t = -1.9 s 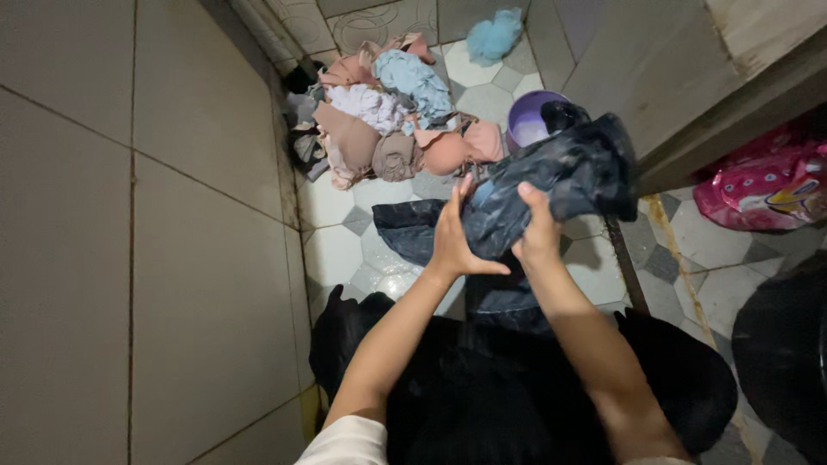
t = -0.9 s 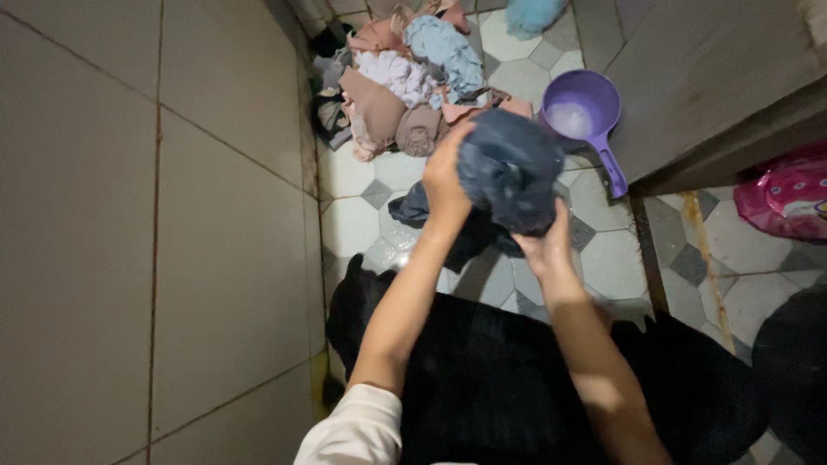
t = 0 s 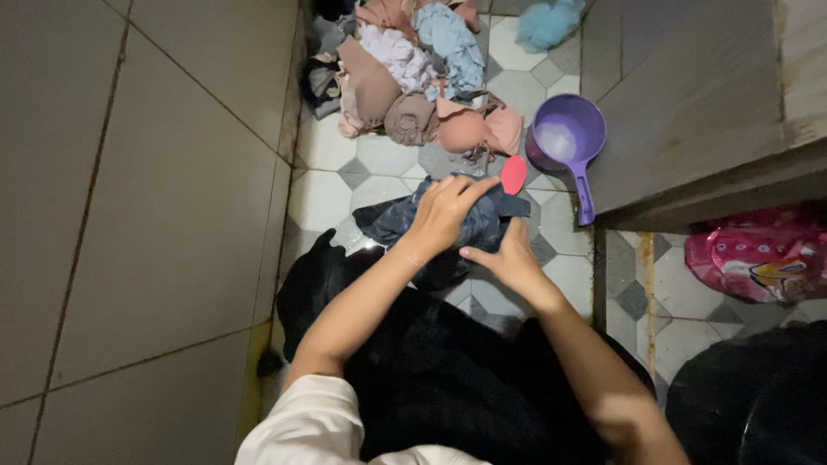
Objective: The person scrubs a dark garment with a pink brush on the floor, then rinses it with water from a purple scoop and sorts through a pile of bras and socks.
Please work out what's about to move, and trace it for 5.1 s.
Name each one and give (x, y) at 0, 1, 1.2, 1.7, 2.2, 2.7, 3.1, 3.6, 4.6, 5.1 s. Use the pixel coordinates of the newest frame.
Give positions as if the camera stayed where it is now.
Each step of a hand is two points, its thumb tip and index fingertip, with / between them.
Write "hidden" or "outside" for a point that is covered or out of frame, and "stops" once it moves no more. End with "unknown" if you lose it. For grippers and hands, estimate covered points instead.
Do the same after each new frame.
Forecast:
dark blue-grey garment: (459, 220) (490, 219) (485, 217) (486, 216) (486, 208) (477, 197) (480, 220) (439, 206) (457, 211) (429, 196)
left hand: (469, 204)/(494, 177) (480, 198)/(499, 156) (466, 196)/(491, 172) (490, 202)/(491, 165) (495, 216)/(498, 176) (416, 195)/(430, 203) (432, 219)/(474, 203) (443, 192)/(447, 196) (436, 186)/(451, 191) (464, 213)/(457, 208)
right hand: (462, 253)/(506, 204) (522, 208)/(530, 173) (511, 232)/(531, 178) (490, 213)/(515, 187) (477, 228)/(518, 180) (514, 186)/(523, 177) (523, 247)/(521, 230) (447, 278)/(430, 253) (454, 246)/(468, 230) (418, 287)/(414, 282)

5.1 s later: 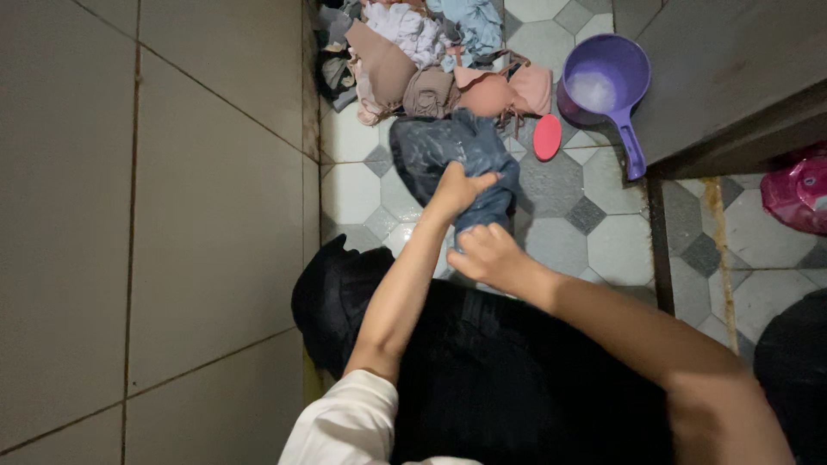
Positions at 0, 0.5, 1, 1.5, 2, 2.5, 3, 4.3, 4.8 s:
dark blue-grey garment: (459, 164) (466, 187) (512, 192) (525, 216) (517, 185) (501, 166) (506, 169) (531, 204) (512, 208)
left hand: (497, 176)/(488, 172) (502, 196)/(476, 188) (529, 255)/(521, 208) (492, 224)/(508, 237) (433, 159)/(468, 150) (491, 166)/(471, 160) (499, 172)/(477, 159) (442, 168)/(453, 164) (438, 183)/(455, 152)
right hand: (463, 259)/(458, 255) (500, 234)/(515, 228) (537, 211)/(515, 207) (545, 216)/(515, 205) (545, 222)/(520, 229) (477, 241)/(508, 211) (491, 235)/(495, 200) (568, 209)/(534, 202) (540, 200)/(497, 226)

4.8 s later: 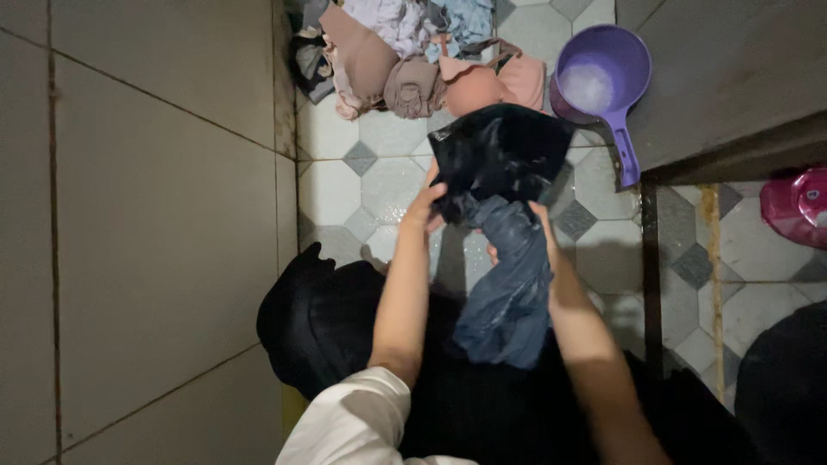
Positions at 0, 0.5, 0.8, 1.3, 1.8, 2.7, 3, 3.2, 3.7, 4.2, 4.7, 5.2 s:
dark blue-grey garment: (507, 213) (500, 209) (493, 200) (477, 196) (502, 227) (502, 226) (511, 226) (509, 224) (497, 220) (511, 249) (520, 255) (508, 247)
left hand: (429, 187)/(447, 152) (466, 172)/(461, 157) (485, 177)/(462, 162) (460, 179)/(430, 182) (508, 207)/(462, 165) (449, 177)/(452, 152) (491, 172)/(479, 160) (504, 175)/(484, 155) (487, 181)/(465, 167) (497, 170)/(495, 146) (477, 199)/(506, 166) (481, 156)/(478, 160)
right hand: (536, 205)/(491, 231) (492, 247)/(483, 226) (468, 250)/(485, 232) (478, 245)/(506, 206) (516, 223)/(503, 219) (539, 228)/(503, 218) (520, 266)/(509, 264) (494, 265)/(497, 242) (470, 254)/(481, 228) (535, 220)/(513, 216) (548, 220)/(516, 208) (528, 244)/(510, 236)

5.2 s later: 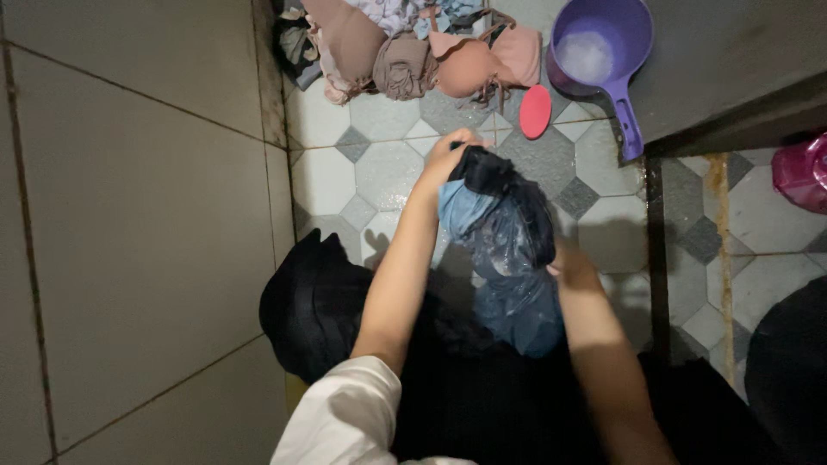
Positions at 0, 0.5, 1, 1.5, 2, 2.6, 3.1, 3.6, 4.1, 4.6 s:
dark blue-grey garment: (508, 235) (491, 239) (485, 237) (517, 182) (577, 188) outside outside outside outside hidden
left hand: (477, 142)/(474, 147) (502, 160)/(498, 160) (488, 163)/(485, 165) (435, 168)/(454, 157) (485, 199)/(526, 202) outside outside outside outside (577, 236)/(590, 198)
right hand: (528, 232)/(510, 224) (480, 249)/(489, 226) (471, 243)/(509, 210) (524, 209)/(525, 190) (598, 235)/(602, 209) outside outside outside outside (632, 282)/(650, 229)

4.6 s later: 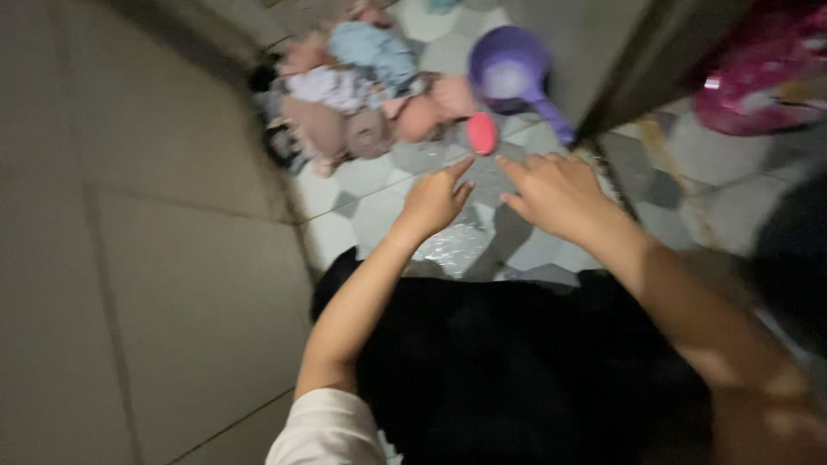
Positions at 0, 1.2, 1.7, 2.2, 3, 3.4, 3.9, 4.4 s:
peach pink bra: (432, 108) (432, 108) (432, 108) (432, 108) (432, 108) (432, 108) (416, 104) (401, 114)
tan-brown bra: (317, 129) (317, 129) (317, 129) (317, 129) (304, 121) (327, 157) (373, 167) (380, 162)
taupe underwear: (368, 133) (368, 133) (368, 133) (368, 133) (378, 162) (383, 160) (389, 141) (389, 141)
pale lavender garment: (331, 88) (331, 88) (331, 88) (300, 68) (317, 100) stops
left hand: (471, 186)/(473, 156) (382, 163)/(382, 153) (375, 158)/(361, 142) (370, 157)/(355, 138) (344, 148)/(329, 118) (348, 171)/(346, 164) (393, 167)/(388, 164) (398, 167)/(394, 162)
right hand: (505, 200)/(500, 157) (402, 164)/(397, 150) (361, 134)/(357, 117) (355, 126)/(349, 107) (392, 166)/(407, 145) (387, 143)/(391, 134) (424, 123)/(431, 100) (414, 162)/(418, 159)

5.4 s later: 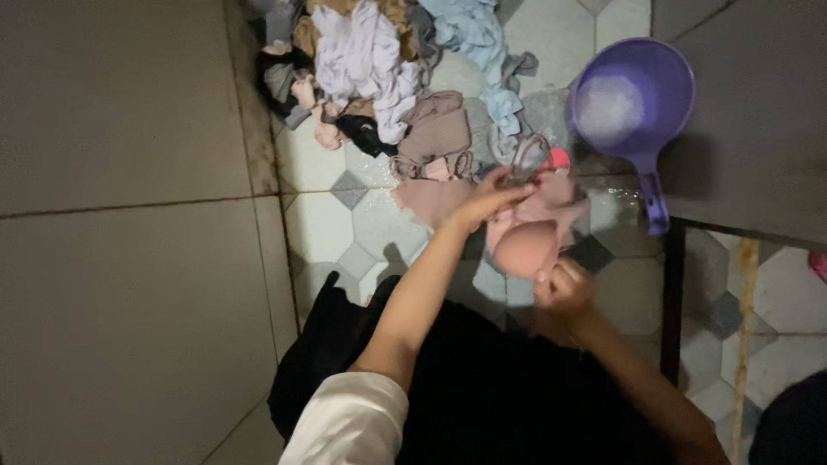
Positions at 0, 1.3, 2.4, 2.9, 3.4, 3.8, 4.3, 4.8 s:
purple water scoop: (633, 99) (633, 99) (633, 99) (617, 88) (539, 121) (535, 125) (538, 148) (569, 130)
peach pink bra: (532, 232) (468, 194) stops
taupe underwear: (434, 129) (445, 139) (457, 28) stops
small black garment: (362, 133) (362, 133) (362, 133) (362, 133) (407, 141) (449, 75) (435, 74) (440, 66)
grey bra: (517, 145) (510, 163) (482, 43) (482, 43) (482, 43) (482, 43) (482, 43) (491, 5)
left hand: (522, 187)/(517, 169) (454, 187)/(444, 162) (492, 180)/(470, 151) (444, 156)/(434, 158) (447, 124)/(443, 129) (453, 122)/(435, 109) (466, 110)/(428, 115) (488, 92)/(474, 84)
right hand: (541, 280)/(543, 277) (502, 170)/(515, 167) (574, 183)/(592, 166) (594, 153)/(595, 160) (551, 185)/(555, 198) (552, 193)/(556, 187) (565, 213)/(564, 203) (580, 199)/(584, 201)

